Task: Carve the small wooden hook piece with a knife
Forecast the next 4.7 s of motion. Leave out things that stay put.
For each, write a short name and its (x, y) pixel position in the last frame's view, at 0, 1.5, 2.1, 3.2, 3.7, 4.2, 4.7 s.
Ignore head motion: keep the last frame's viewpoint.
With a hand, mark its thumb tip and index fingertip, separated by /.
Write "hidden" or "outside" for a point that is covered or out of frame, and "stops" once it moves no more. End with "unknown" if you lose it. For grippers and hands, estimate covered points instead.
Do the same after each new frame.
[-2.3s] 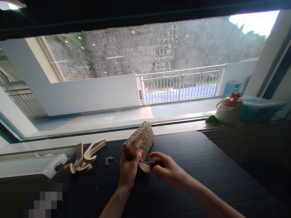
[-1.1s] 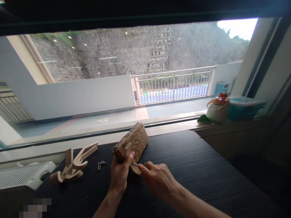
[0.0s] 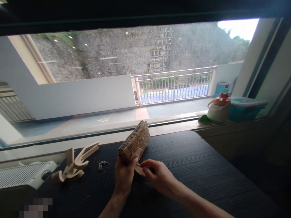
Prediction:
curved wooden hook: (135, 161) (133, 159) (134, 158) (130, 157) (130, 157) (133, 157) (136, 160)
left hand: (137, 154)/(130, 149) (135, 151)/(128, 147) (136, 152)/(128, 146) (131, 150)/(125, 146) (132, 151)/(125, 146) (136, 151)/(128, 146) (137, 152)/(129, 147)
right hand: (144, 168)/(139, 168) (148, 174)/(140, 170) (146, 170)/(142, 165) (150, 168)/(141, 163) (147, 172)/(141, 170) (147, 176)/(141, 170) (147, 165)/(143, 164)

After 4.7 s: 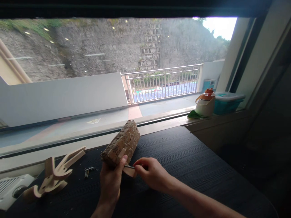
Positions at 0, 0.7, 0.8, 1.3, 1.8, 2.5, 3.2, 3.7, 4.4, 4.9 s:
curved wooden hook: (125, 163) (118, 161) (117, 161) (116, 160) (120, 161) (118, 161) (122, 162) (122, 162) (125, 163) (122, 162)
left hand: (125, 155)/(117, 150) (119, 154)/(113, 148) (118, 154)/(112, 148) (118, 155)/(112, 147) (121, 154)/(114, 148) (120, 153)/(112, 148) (123, 154)/(116, 150) (124, 154)/(116, 149) (127, 155)/(119, 149) (124, 153)/(116, 149)
right hand: (136, 167)/(133, 166) (139, 171)/(135, 166) (139, 170)/(134, 167) (138, 172)/(131, 170) (136, 176)/(131, 175) (141, 171)/(135, 163) (139, 169)/(134, 162) (136, 174)/(130, 173) (137, 174)/(132, 173) (139, 165)/(136, 160)

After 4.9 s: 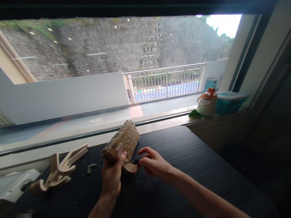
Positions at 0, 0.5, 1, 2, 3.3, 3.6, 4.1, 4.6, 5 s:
rough wooden block: (123, 142) (121, 142) (121, 141) (115, 141) (121, 141) (121, 142) (123, 142) (120, 142) (120, 141)
curved wooden hook: (124, 159) (118, 157) (122, 158) (116, 157) (122, 159) (121, 158) (122, 158) (120, 157) (119, 157)
black-handled screwdriver: (137, 162) (135, 163) (136, 163) (131, 165) (136, 165) (137, 164) (135, 167) (136, 164) (133, 165)
left hand: (125, 151)/(118, 146) (120, 151)/(114, 146) (123, 151)/(115, 145) (119, 149)/(111, 145) (124, 151)/(116, 146) (123, 151)/(115, 146) (124, 151)/(116, 146) (122, 150)/(114, 145) (121, 150)/(113, 144)
right hand: (140, 162)/(137, 157) (139, 166)/(135, 165) (138, 162)/(134, 163) (136, 165)/(135, 170) (136, 166)/(132, 166) (137, 168)/(133, 160) (136, 170)/(133, 170) (138, 169)/(134, 162) (135, 169)/(131, 167)

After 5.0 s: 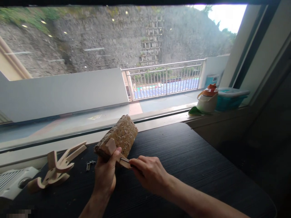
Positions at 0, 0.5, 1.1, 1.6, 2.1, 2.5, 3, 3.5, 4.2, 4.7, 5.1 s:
rough wooden block: (118, 138) (122, 144) (129, 144) (128, 143) (122, 138) (124, 136) (112, 138) (104, 140) (132, 141) (122, 188) (128, 183)
curved wooden hook: (117, 154) (113, 151) (124, 151) (121, 157) (119, 155) (124, 156) (129, 157) (123, 156) (148, 168) (141, 147) (136, 146)
black-handled screwdriver: (132, 163) (144, 147) (144, 150) (144, 150) (144, 149) (148, 144) (150, 138) (144, 151) (150, 143) (127, 178) (150, 164)
left hand: (120, 148)/(112, 142) (118, 148)/(116, 144) (113, 147)/(123, 145) (119, 153)/(121, 150) (115, 151)/(114, 148) (118, 151)/(114, 147) (121, 155)/(120, 149) (114, 155)/(113, 150) (133, 160)/(132, 146) (114, 152)/(119, 149) (120, 159)/(124, 149)
right hand: (134, 167)/(130, 164) (143, 152)/(141, 150) (141, 162)/(141, 153) (144, 159)/(146, 158) (141, 157)/(141, 147) (142, 148)/(142, 148) (149, 143)/(147, 136) (146, 153)/(140, 148) (144, 146)/(144, 146) (134, 171)/(125, 167) (147, 159)/(141, 149)

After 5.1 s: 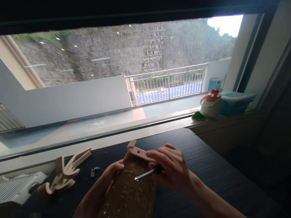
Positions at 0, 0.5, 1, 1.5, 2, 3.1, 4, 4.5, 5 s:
rough wooden block: (132, 191) (127, 166) (130, 150) (129, 148) (130, 147) (137, 201) (144, 205) (144, 209) (146, 205)
curved wooden hook: (139, 153) (118, 140) (112, 140) (114, 139) (119, 155) (121, 175) (129, 175) stops
black-handled screwdriver: (153, 171) (141, 158) (142, 156) (145, 154) (144, 158) (121, 163) (121, 169) (119, 174) (121, 171)
left hand: (124, 166)/(127, 156) (115, 155)/(118, 150) (121, 154)/(119, 146) (113, 159)/(115, 150) (124, 159)/(120, 149) (127, 166)/(133, 166) (130, 181)/(130, 177) (130, 180)/(129, 181) (130, 179)/(129, 181)
right hand: (149, 166)/(144, 156) (144, 162)/(139, 156) (143, 158)/(140, 159) (146, 156)/(143, 154) (145, 161)/(142, 156) (121, 164)/(123, 168) (124, 169)/(123, 171) (121, 170)/(121, 170) (121, 173)/(121, 168)

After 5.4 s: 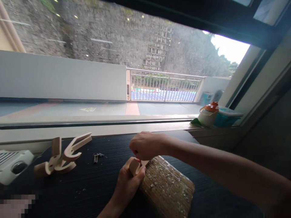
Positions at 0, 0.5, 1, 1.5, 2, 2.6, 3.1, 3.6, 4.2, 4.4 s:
rough wooden block: (167, 187) (168, 188) (165, 186) (167, 178) (167, 177) (167, 180) stops
curved wooden hook: (140, 166) (141, 166) (144, 162) (147, 154) (148, 155) stops
black-handled screwdriver: (140, 159) (140, 158) (160, 147) (169, 139) (167, 140) (170, 146) (172, 144) (181, 140) (178, 149) (175, 151)
curved wooden hook: (73, 146) (73, 146) (73, 146) (73, 146) (73, 146) (73, 146) (71, 146) (118, 120) (158, 166) (155, 169)
left hand: (144, 166)/(143, 166) (144, 167)/(141, 168) (140, 184)/(139, 157) (143, 164)/(139, 153) (146, 166)/(142, 157) (139, 172)/(136, 156) (82, 143)/(72, 148) (119, 126)/(117, 128) (153, 157)/(148, 155) (153, 177)/(149, 177)
right hand: (139, 155)/(139, 156) (142, 155)/(141, 158) (159, 146)/(161, 152) (173, 142)/(168, 137) (165, 143)/(161, 139) (167, 148)/(166, 154) (169, 147)/(167, 151) (177, 143)/(173, 142) (171, 151)/(171, 153) (168, 154)/(168, 154)

